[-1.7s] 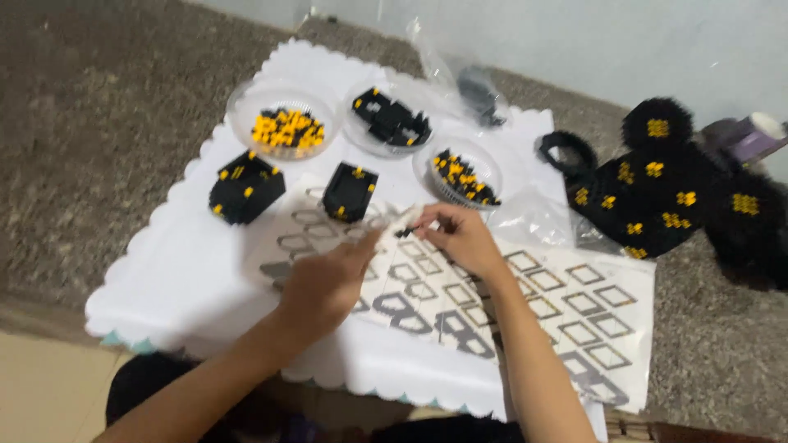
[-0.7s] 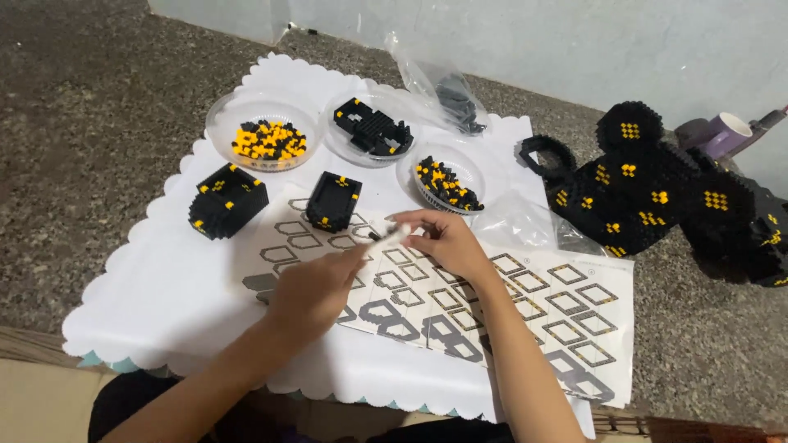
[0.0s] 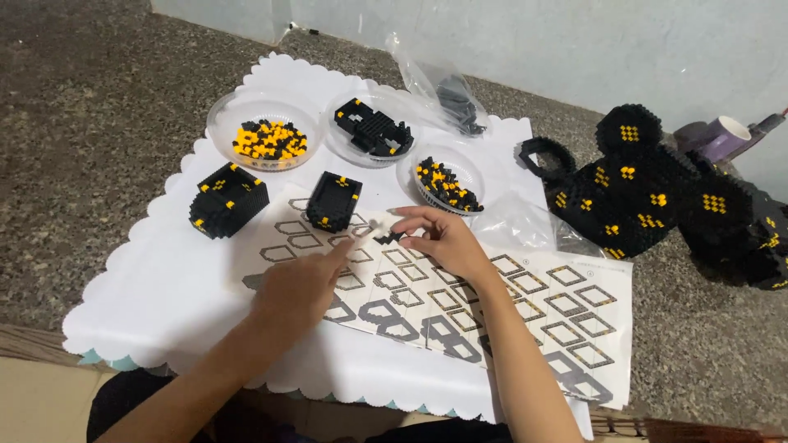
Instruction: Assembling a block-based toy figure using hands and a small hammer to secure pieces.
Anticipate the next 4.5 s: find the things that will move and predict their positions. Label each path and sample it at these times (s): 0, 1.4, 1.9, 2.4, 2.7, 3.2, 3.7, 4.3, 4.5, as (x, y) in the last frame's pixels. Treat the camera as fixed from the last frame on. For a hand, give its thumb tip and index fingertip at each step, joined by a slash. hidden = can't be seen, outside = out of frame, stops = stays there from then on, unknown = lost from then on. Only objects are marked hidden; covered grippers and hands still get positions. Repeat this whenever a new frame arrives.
small white hammer: (369, 234) hidden hidden (287, 190) stops
small black block assembly: (389, 237) (381, 228) (415, 190) (410, 196) (409, 197) (493, 174) (497, 180) (474, 188) (468, 182)
left hand: (339, 267)/(347, 245) (344, 194)/(344, 189) (392, 194)/(399, 183) (392, 201)/(399, 192) (392, 201)/(401, 191) (402, 238)/(429, 195) (407, 234)/(419, 215) (399, 222)/(401, 220) (398, 220)/(397, 220)
right hand: (400, 246)/(394, 212) (397, 230)/(393, 212) (410, 206)/(430, 167) (414, 206)/(409, 198) (412, 207)/(409, 197) (483, 181)/(484, 178) (484, 185)/(487, 185) (468, 196)/(472, 190) (459, 184)/(462, 178)

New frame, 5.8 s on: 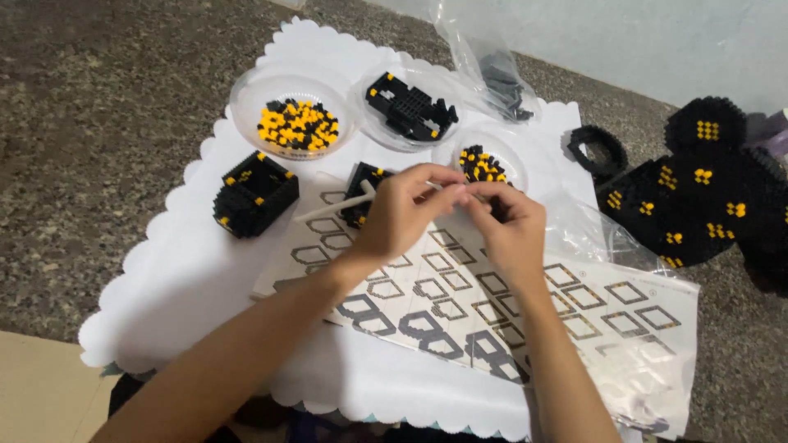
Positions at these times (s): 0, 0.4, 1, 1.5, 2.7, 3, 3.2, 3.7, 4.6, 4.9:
small black block assembly: (483, 199) (477, 202) (471, 193) (467, 193) (475, 187) (471, 189) (470, 190) stops
left hand: (462, 189)/(463, 177) (433, 163)/(441, 157) (448, 182)/(449, 180) (449, 188)/(449, 183) (455, 198)/(459, 181) (451, 192)/(453, 180) stops
right hand: (459, 196)/(462, 191) (486, 206)/(465, 172) (472, 204)/(476, 181) (463, 206)/(472, 178) (470, 204)/(470, 189) (467, 203)/(469, 190) (468, 203)/(470, 192) (467, 204)/(470, 192) (465, 206)/(469, 197) (464, 207)/(469, 200)

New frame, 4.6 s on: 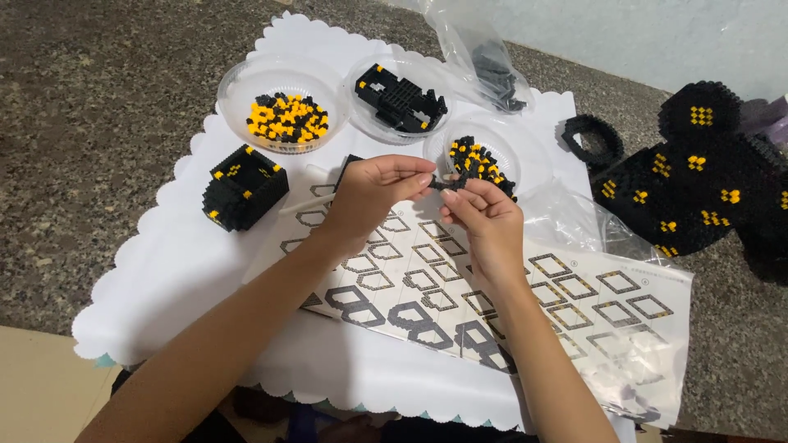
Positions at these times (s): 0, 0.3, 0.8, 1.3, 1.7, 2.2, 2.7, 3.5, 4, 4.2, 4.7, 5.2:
small white hammer: (313, 203) (313, 203) (313, 203) (313, 203) (313, 203) (313, 203) (313, 203) (313, 203) (313, 203) (313, 203) (353, 197) (370, 261)
small black block assembly: (451, 182) (450, 183) (452, 184) (451, 185) (451, 185) (452, 185) (452, 187) (459, 187) (415, 236) (405, 252) stops
left hand: (428, 179)/(432, 170) (429, 180)/(431, 171) (428, 181)/(431, 174) (429, 177)/(434, 173) (425, 180)/(431, 175) (428, 177)/(434, 172) (431, 180)/(435, 176) (435, 188)/(440, 179) (399, 228)/(403, 222) (382, 223)/(389, 211) (319, 205)/(324, 198) (344, 273)/(354, 253)
right hand: (449, 196)/(454, 187) (449, 197)/(454, 189) (448, 197)/(454, 190) (449, 197)/(454, 191) (449, 197)/(453, 191) (447, 198)/(451, 192) (449, 199)/(453, 194) (448, 202)/(453, 198) (420, 242)/(423, 194) (418, 256)/(407, 220) (423, 258)/(402, 236) (420, 262)/(401, 233)

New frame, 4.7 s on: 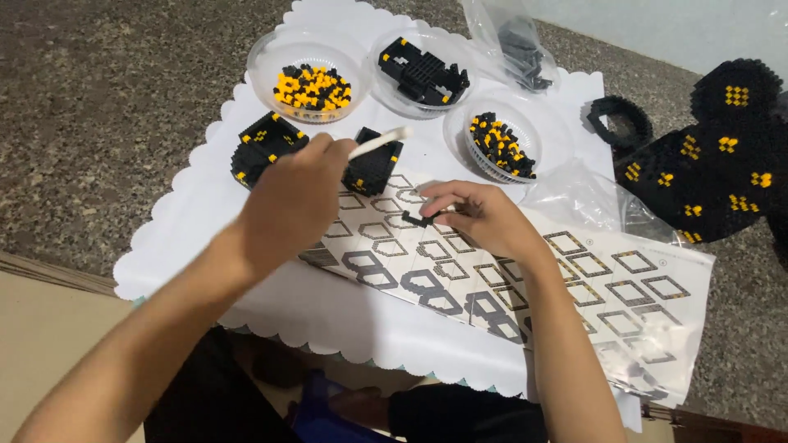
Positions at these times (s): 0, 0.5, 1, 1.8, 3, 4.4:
small white hammer: (371, 144) (387, 202) (391, 206) (416, 210) (390, 227) (413, 198)
left hand: (339, 165)/(344, 160) (360, 230)/(370, 214) (362, 234)/(377, 208) (369, 235)/(392, 210) (351, 258)/(372, 227) (368, 227)/(398, 196)
right hand: (436, 223)/(417, 201) (433, 227)/(417, 198) (434, 228)/(417, 206) (436, 233)/(424, 163) (418, 229)/(420, 171) (422, 233)/(425, 172)

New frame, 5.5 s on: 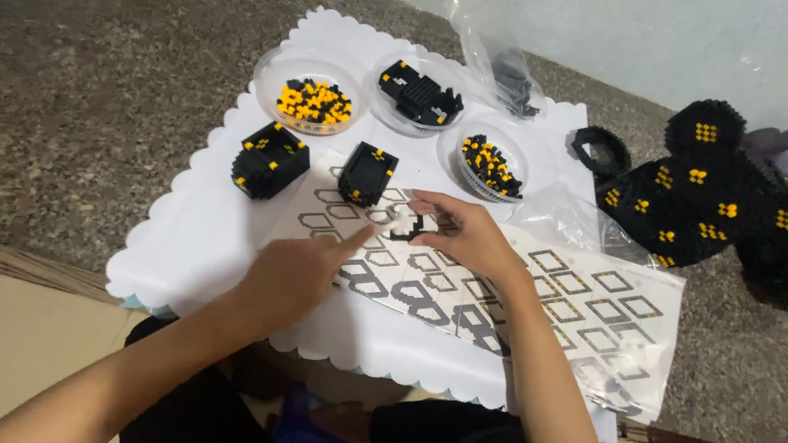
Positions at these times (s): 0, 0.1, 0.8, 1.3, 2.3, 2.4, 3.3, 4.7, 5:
small white hammer: (387, 225) (388, 212) (363, 176) (321, 180) stops
small black block assembly: (409, 230) (408, 230) (419, 205) (467, 176) (455, 153) (450, 155) (446, 151) stops
left hand: (337, 259)/(371, 226) (338, 246)/(367, 219) (363, 162)/(357, 154) (456, 185)/(466, 169) (442, 160)/(444, 157) (442, 159)/(445, 156) (434, 154)/(440, 148) stops
right hand: (414, 246)/(413, 196) (416, 246)/(411, 196) (436, 213)/(441, 165) (484, 175)/(504, 144) (480, 184)/(487, 165) (477, 185)/(485, 166) (485, 171)/(488, 178) (479, 180)/(477, 166) (503, 166)/(496, 149)

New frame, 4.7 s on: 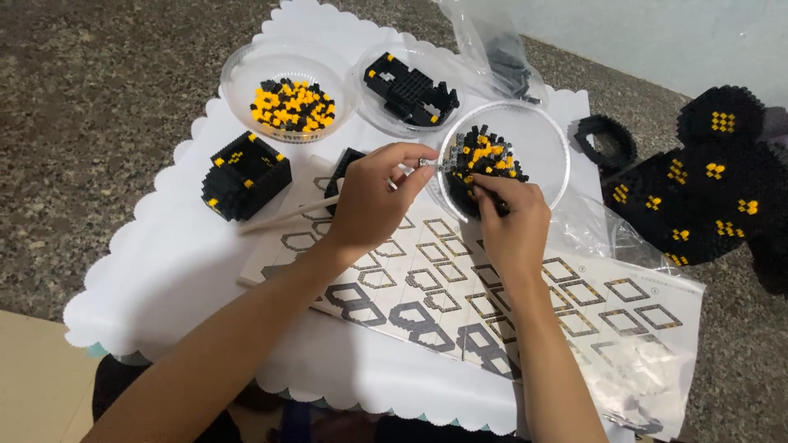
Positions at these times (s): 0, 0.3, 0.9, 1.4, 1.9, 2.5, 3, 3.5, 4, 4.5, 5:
small black block assembly: (442, 159) (444, 162) (465, 184) (467, 186) (501, 182) (550, 173) (499, 179) (481, 188) (458, 192) stops
tiny black brick: hidden hidden hidden hidden (410, 199) hidden hidden (429, 175) (429, 168) (435, 172) (436, 174)
left hand: (428, 164)/(435, 154) (428, 164)/(437, 154) (453, 186)/(463, 167) (442, 206)/(447, 151) (385, 235)/(391, 231) (407, 215)/(409, 217) (380, 201)/(395, 208) (421, 182)/(438, 168) (429, 179)/(436, 161) (434, 184)/(441, 167) (436, 181)/(440, 165)
right hand: (481, 190)/(478, 174) (508, 177)/(501, 159) (448, 205)/(458, 171) (468, 188)/(456, 173) (483, 177)/(474, 169) (534, 163)/(525, 163) (477, 181)/(472, 178) (463, 191)/(455, 181) (448, 200)/(442, 199) stops

